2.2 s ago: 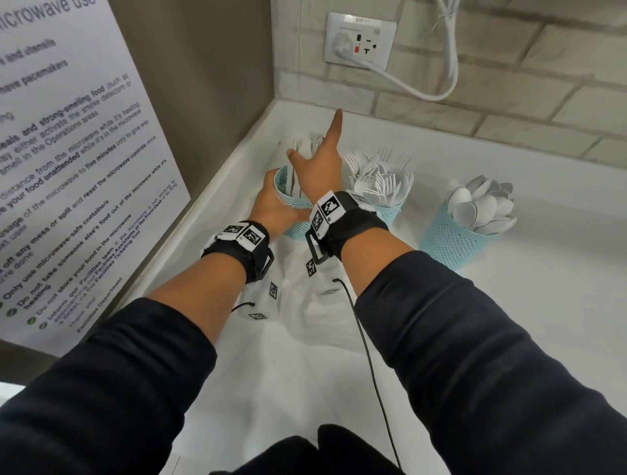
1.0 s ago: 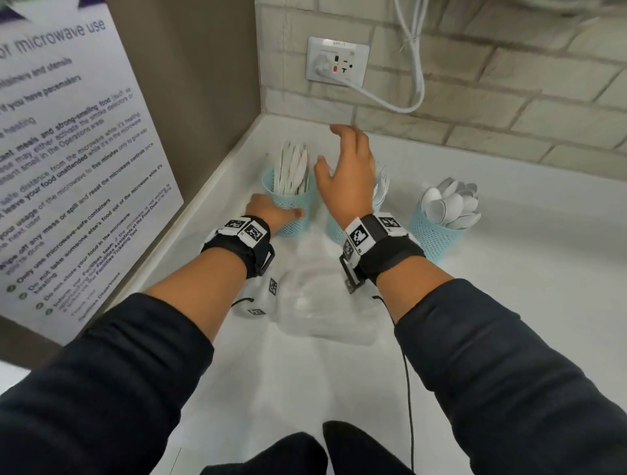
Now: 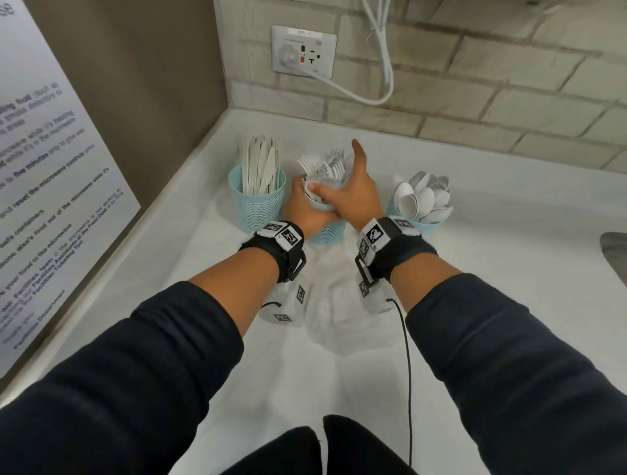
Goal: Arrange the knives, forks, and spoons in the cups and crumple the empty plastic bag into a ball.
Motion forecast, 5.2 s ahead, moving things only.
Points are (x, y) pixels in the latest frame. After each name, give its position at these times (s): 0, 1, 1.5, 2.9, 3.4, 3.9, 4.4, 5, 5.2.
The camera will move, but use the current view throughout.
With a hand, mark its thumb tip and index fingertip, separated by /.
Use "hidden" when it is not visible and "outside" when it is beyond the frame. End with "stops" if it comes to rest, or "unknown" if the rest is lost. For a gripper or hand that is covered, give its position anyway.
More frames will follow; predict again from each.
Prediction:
bunch of white plastic forks: (325, 173) (320, 175) (306, 169) (330, 178) (327, 180) (339, 177) stops
bunch of white plastic spoons: (423, 198) (423, 198) (423, 198) (423, 198) (423, 198) (420, 200) (417, 202) (408, 191) (401, 185)
left hand: (345, 213)/(309, 180) (349, 219)/(311, 182) (347, 217)/(312, 187) (343, 217)/(310, 180) (345, 218)/(311, 180) (344, 216)/(309, 179) (361, 223)/(338, 212) (430, 240)/(392, 197) (396, 195)/(407, 200)
right hand: (311, 183)/(357, 145) (305, 163)/(326, 138) (293, 178)/(307, 150) (322, 152)/(331, 145) (322, 160)/(330, 160) (343, 119)/(358, 111) (397, 176)/(436, 161) (397, 187)/(405, 167) (380, 195)/(392, 163)

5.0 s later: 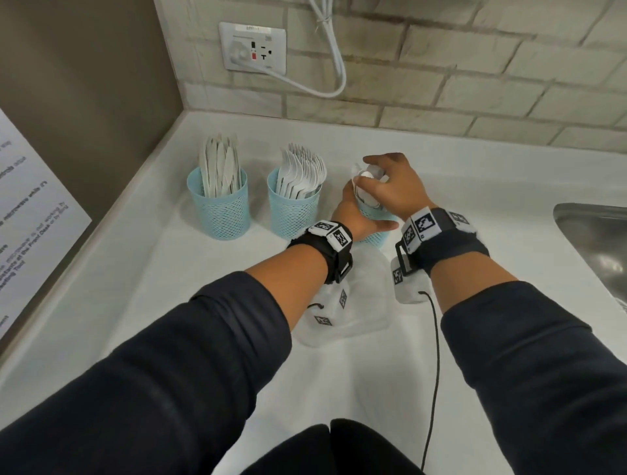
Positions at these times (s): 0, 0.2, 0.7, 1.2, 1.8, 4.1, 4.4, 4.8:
bunch of white plastic spoons: (368, 180) (362, 175) (362, 176) (364, 173) (352, 177) (379, 186) stops
clear plastic bag: (358, 299) (358, 299) (358, 299) (358, 299) (358, 299) (327, 297) (311, 272) (313, 261)
left hand: (395, 226)/(357, 188) (359, 185)/(370, 189) (388, 223)/(362, 193) (385, 222)/(354, 188) (382, 221)/(356, 195) (323, 250)/(298, 269) (320, 223)/(315, 254) (310, 233)/(289, 224)
right hand: (358, 176)/(364, 156) (342, 186)/(352, 153) (348, 183)/(353, 168) (339, 174)/(350, 157) (342, 178)/(354, 181) (338, 238)/(348, 253) (312, 230)/(290, 268) (312, 223)/(301, 280)

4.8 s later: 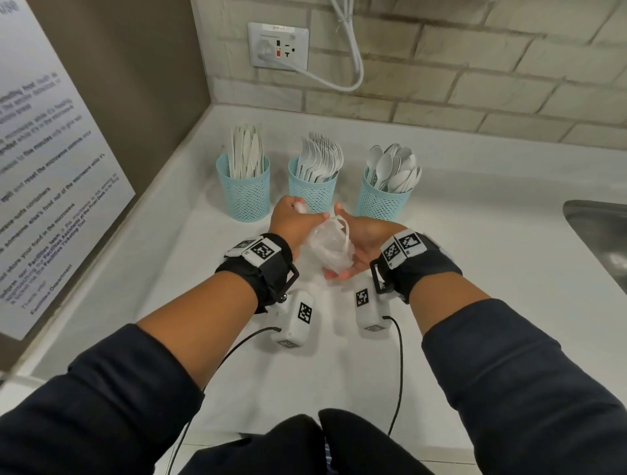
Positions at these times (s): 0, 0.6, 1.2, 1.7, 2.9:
clear plastic bag: (328, 242) (321, 240) (316, 229) hidden hidden
left hand: (327, 214)/(308, 205) (319, 205)/(307, 206) (303, 179)/(308, 198) (313, 181)/(330, 192) (323, 190)/(339, 203)
right hand: (329, 205)/(317, 258) (322, 200)/(311, 245) (311, 187)/(290, 208) (318, 182)/(302, 203) (334, 189)/(306, 197)

